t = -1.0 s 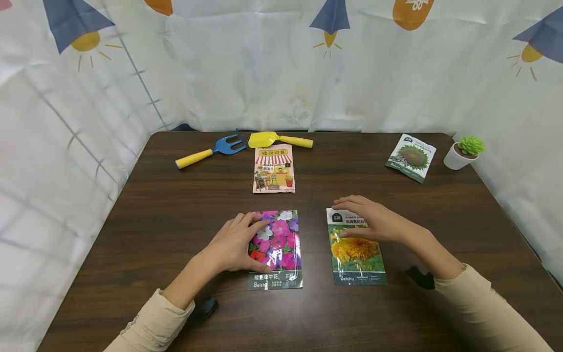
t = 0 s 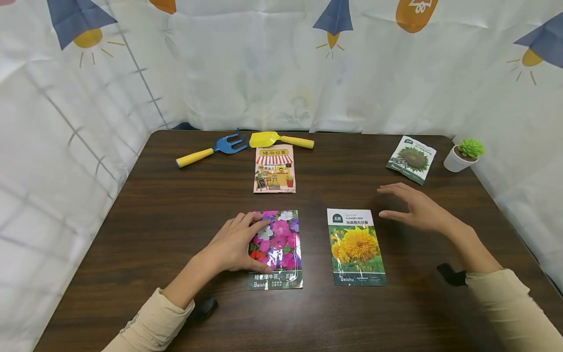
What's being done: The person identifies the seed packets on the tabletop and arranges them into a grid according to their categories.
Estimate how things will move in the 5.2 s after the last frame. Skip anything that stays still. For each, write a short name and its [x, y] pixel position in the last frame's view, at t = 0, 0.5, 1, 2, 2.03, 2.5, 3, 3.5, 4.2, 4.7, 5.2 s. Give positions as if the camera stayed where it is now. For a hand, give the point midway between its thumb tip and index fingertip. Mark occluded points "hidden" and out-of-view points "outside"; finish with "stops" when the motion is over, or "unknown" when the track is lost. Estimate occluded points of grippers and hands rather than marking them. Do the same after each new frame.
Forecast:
green sunflower seed packet: [411, 159] [411, 159] [411, 159] [412, 159] [412, 159] [412, 158] [411, 160] [407, 163] [398, 169] [390, 170] [378, 173]
right hand: [374, 204] [392, 184] [397, 168] [405, 158] [405, 158] [405, 161] [404, 163] [400, 169] [391, 174] [383, 176] [371, 178]

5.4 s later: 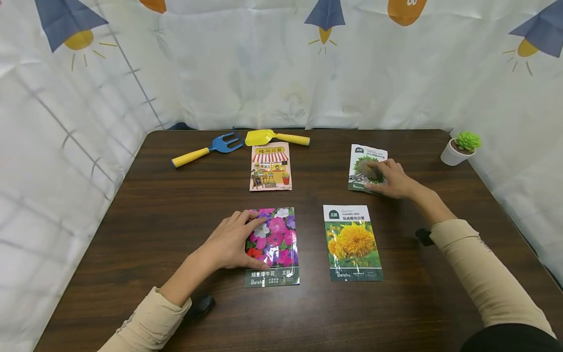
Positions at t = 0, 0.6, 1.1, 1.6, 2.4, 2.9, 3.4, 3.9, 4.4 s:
green sunflower seed packet: [368, 169] [356, 169] [347, 169] [339, 167] [332, 167] stops
right hand: [362, 175] [350, 175] [340, 174] [332, 174] [327, 171] stops

